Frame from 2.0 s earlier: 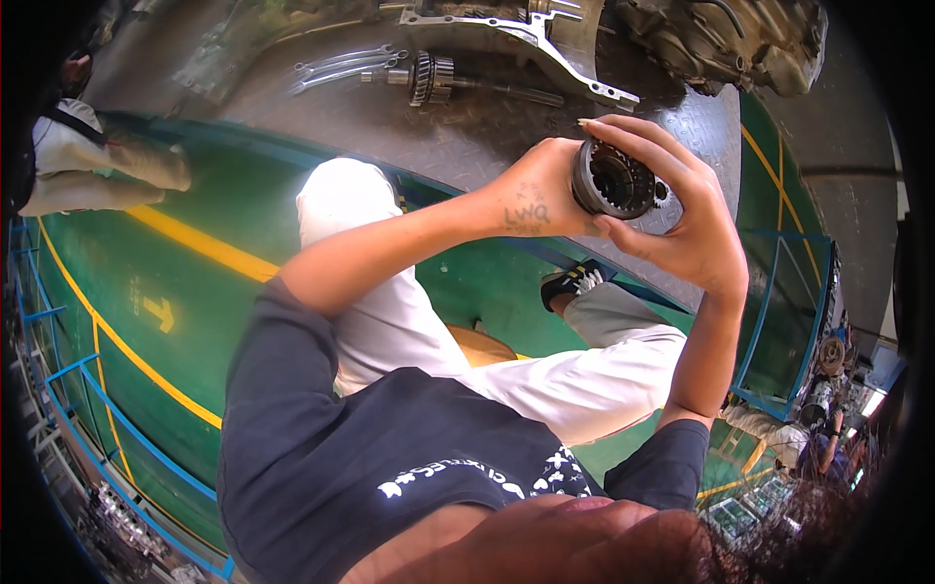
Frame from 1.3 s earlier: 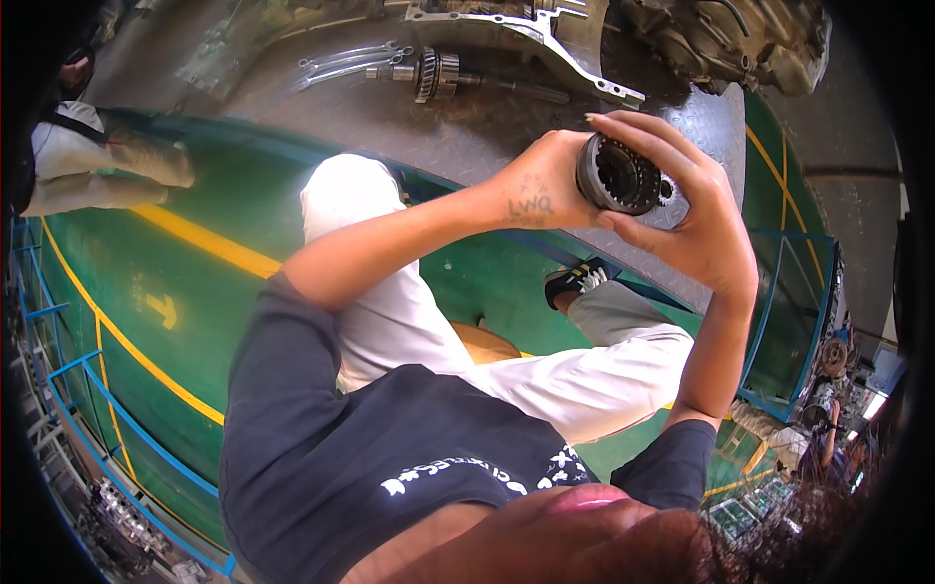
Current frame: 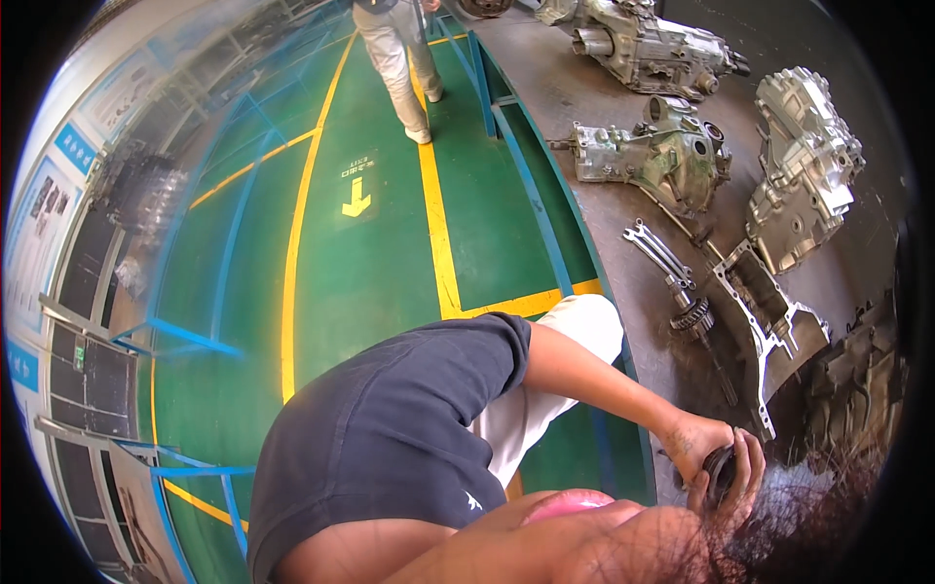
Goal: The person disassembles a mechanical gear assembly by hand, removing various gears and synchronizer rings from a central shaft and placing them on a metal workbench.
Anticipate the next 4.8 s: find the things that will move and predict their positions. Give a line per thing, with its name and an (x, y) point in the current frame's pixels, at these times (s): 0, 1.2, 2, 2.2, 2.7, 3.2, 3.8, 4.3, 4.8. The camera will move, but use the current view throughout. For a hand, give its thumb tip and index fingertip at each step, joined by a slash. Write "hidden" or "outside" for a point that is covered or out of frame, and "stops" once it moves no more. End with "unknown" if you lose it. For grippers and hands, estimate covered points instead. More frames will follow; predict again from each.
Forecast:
gear shaft assembly with toothed synchronizer sleeve: (717, 474) (721, 472) (719, 469) (725, 455) stops
left hand: (691, 495)/(716, 476) (695, 506)/(723, 478) (685, 494)/(706, 477) (698, 488)/(726, 460) (702, 490)/(732, 462) (701, 492)/(732, 458) (704, 487)/(727, 461) stops
right hand: (705, 473)/(744, 434) (678, 477)/(712, 459) (682, 490)/(709, 461) (686, 473)/(723, 444) (702, 472)/(770, 433) (700, 465)/(759, 430) (696, 461)/(757, 432) (699, 461)/(757, 432) (694, 469)/(754, 433)

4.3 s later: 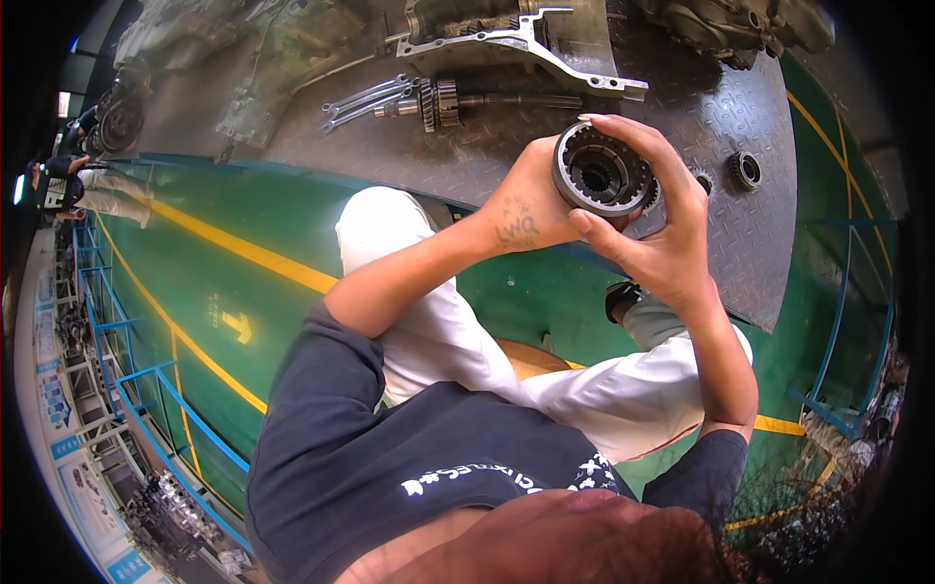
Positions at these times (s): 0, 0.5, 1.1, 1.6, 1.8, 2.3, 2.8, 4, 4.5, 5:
gear shaft assembly with toothed synchronizer sleeve: (602, 171) (605, 175) (608, 177) (619, 188) (624, 180) (624, 167) (619, 158) (614, 194) (612, 183) (608, 191)
left hand: (626, 226)/(623, 172) (627, 229)/(623, 174) (624, 229)/(624, 169) (627, 239)/(630, 164) (636, 235)/(639, 170) (632, 222)/(635, 163) (637, 213)/(631, 163) (620, 228)/(635, 168) (618, 227)/(632, 181) (560, 184)/(566, 162)
right hand: (580, 214)/(603, 116) (591, 222)/(603, 120) (597, 225)/(592, 119) (608, 239)/(600, 137) (611, 228)/(610, 122) (623, 199)/(617, 107) (611, 184)/(618, 100) (602, 204)/(564, 139) (600, 192)/(575, 124) (531, 201)/(532, 174)

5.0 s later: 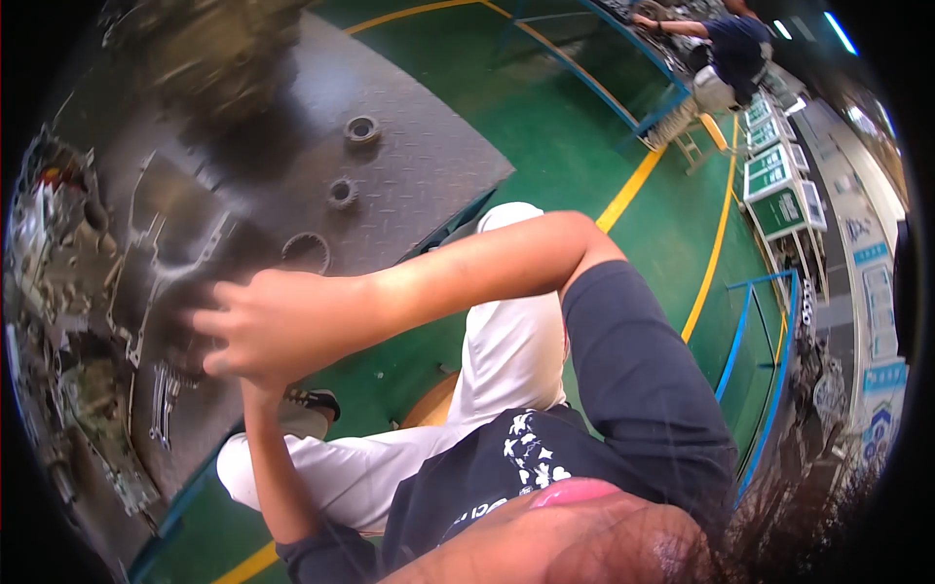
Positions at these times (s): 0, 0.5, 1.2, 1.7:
gear shaft assembly with toothed synchronizer sleeve: (273, 302) (279, 306) (268, 284) (267, 279)
left hand: (270, 322)/(261, 304) (309, 334)/(295, 277) (218, 276)/(224, 221) (270, 279)/(189, 288)
right hand: (252, 365)/(233, 354) (269, 322)/(234, 308) (239, 303)/(222, 273) (257, 289)/(219, 254)

